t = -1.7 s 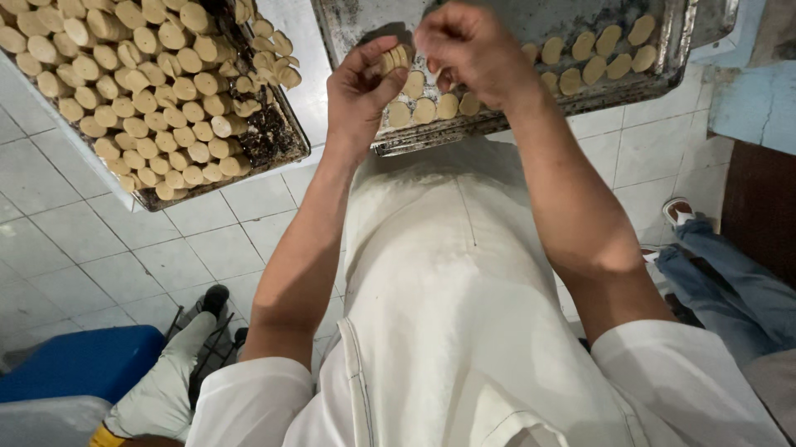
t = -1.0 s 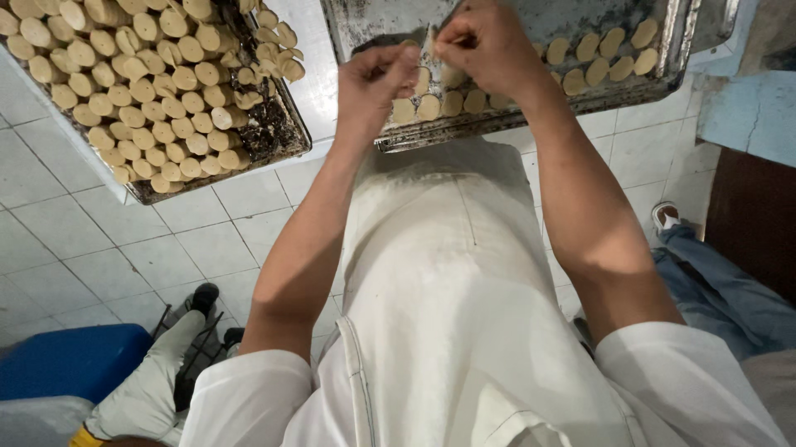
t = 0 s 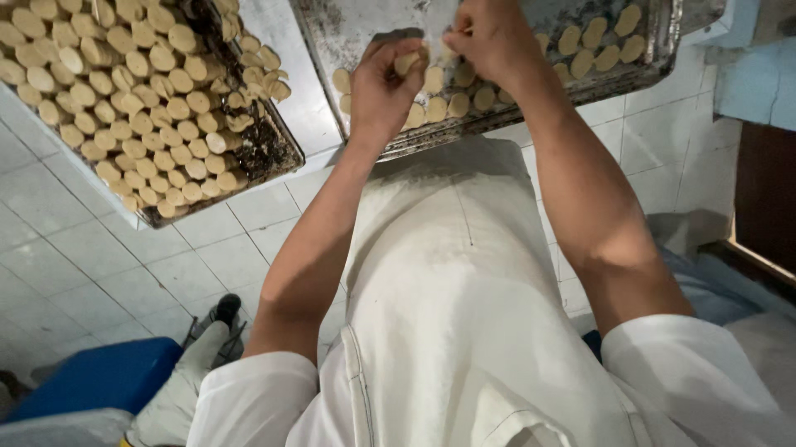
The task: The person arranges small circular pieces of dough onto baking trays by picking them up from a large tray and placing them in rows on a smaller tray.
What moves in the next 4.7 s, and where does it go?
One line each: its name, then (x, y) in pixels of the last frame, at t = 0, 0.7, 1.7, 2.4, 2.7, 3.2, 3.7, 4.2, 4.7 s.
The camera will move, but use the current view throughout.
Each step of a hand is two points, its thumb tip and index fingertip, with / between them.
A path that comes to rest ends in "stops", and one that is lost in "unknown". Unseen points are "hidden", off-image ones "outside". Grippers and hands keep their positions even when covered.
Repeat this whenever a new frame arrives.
stack of dough slices: (408, 61) (421, 50) (433, 47) (459, 42) (463, 42) hidden hidden hidden hidden
stack of dough slices: (168, 209) hidden hidden hidden hidden hidden hidden (164, 220) (263, 107)
left hand: (420, 64)/(419, 46) (430, 63)/(426, 37) (441, 62)/(440, 30) (456, 50)/(456, 48) (458, 44)/(463, 43) (481, 26)/(485, 14) (316, 133)/(310, 123) (209, 212)/(160, 203) (331, 91)/(319, 62)
right hand: (440, 37)/(458, 34) (442, 49)/(447, 43) (455, 55)/(468, 45) (488, 35)/(500, 32) (487, 37)/(495, 40) (517, 22)/(533, 10) (396, 107)/(400, 87) (347, 86)/(341, 47) (336, 85)/(340, 75)

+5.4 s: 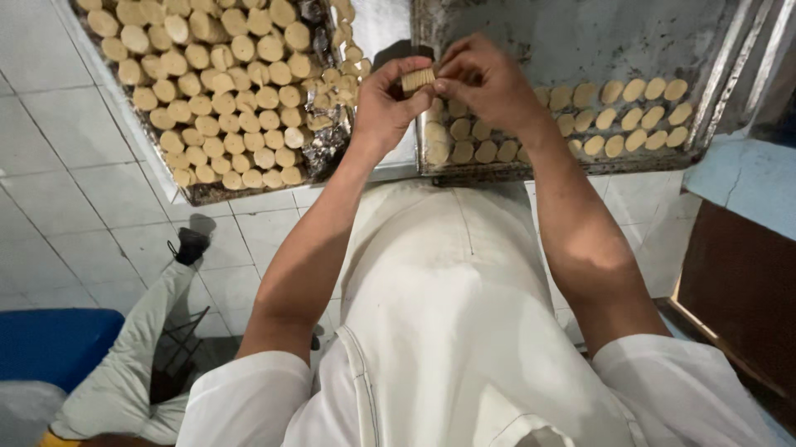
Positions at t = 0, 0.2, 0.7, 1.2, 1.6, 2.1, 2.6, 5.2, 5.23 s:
stack of dough slices: (418, 81) (418, 82) (396, 89) (436, 79) (436, 74) (446, 69) (459, 65) (571, 52) (569, 52)
left hand: (429, 95)/(426, 67) (432, 91)/(431, 66) (409, 91)/(414, 88) (448, 92)/(448, 67) (445, 87)/(445, 63) (455, 81)/(457, 57) (465, 79)/(471, 52) (571, 58)/(567, 40) (566, 60)/(564, 44)
right hand: (442, 87)/(447, 84) (462, 76)/(468, 74) (457, 73)/(464, 72) (472, 67)/(491, 65) (460, 84)/(465, 77) (479, 68)/(485, 71) (485, 65)/(498, 71) unknown

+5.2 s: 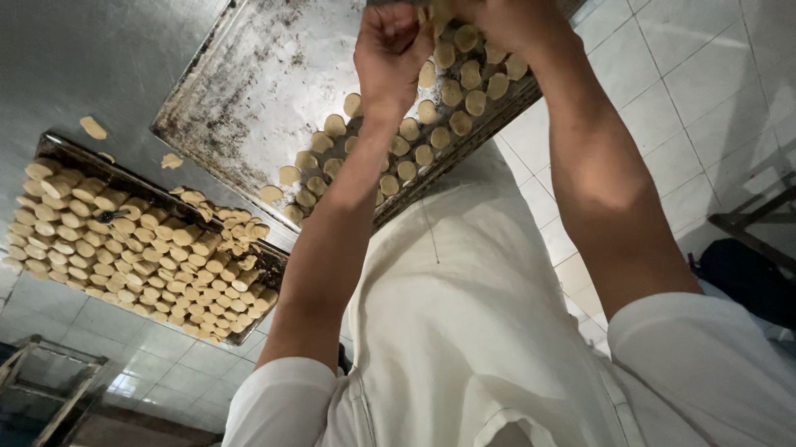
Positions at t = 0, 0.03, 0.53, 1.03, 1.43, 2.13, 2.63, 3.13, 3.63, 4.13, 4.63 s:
stack of dough slices: (424, 17) (425, 16) (423, 19) (422, 22) (421, 25) (291, 157) (292, 131) hidden hidden hidden hidden
stack of dough slices: (243, 307) (243, 307) (243, 307) (243, 307) (243, 307) (243, 307) (243, 307) (243, 307) (255, 303) (246, 192) (306, 134)
left hand: (429, 22)/(412, 13) (429, 25)/(414, 16) outside/(426, 8) outside/(429, 20) (419, 47)/(416, 44) (294, 170)/(298, 166) (294, 156)/(287, 152) (255, 216)/(238, 211) (263, 308)/(231, 313) (261, 209)/(227, 194) (317, 144)/(295, 123)

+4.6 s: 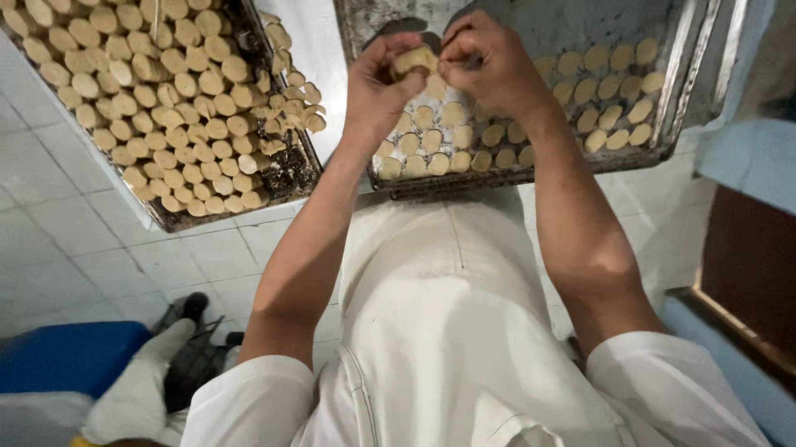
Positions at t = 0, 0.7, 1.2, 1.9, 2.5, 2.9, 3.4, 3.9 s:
stack of dough slices: (412, 61) (408, 56) (417, 59) (431, 52) (449, 47) (469, 43) (486, 34) (503, 34)
left hand: (424, 76)/(418, 43) (414, 66)/(415, 62) (426, 73)/(422, 44) (437, 66)/(436, 38) (451, 61)/(452, 33) (466, 56)/(468, 30) (480, 50)/(484, 23) (496, 47)/(503, 24)
right hand: (447, 69)/(452, 67) (429, 62)/(434, 62) (439, 63)/(449, 56) (454, 60)/(462, 56) (479, 43)/(492, 43) (479, 53)/(486, 43) (511, 38)/(514, 40) (519, 40)/(514, 36)

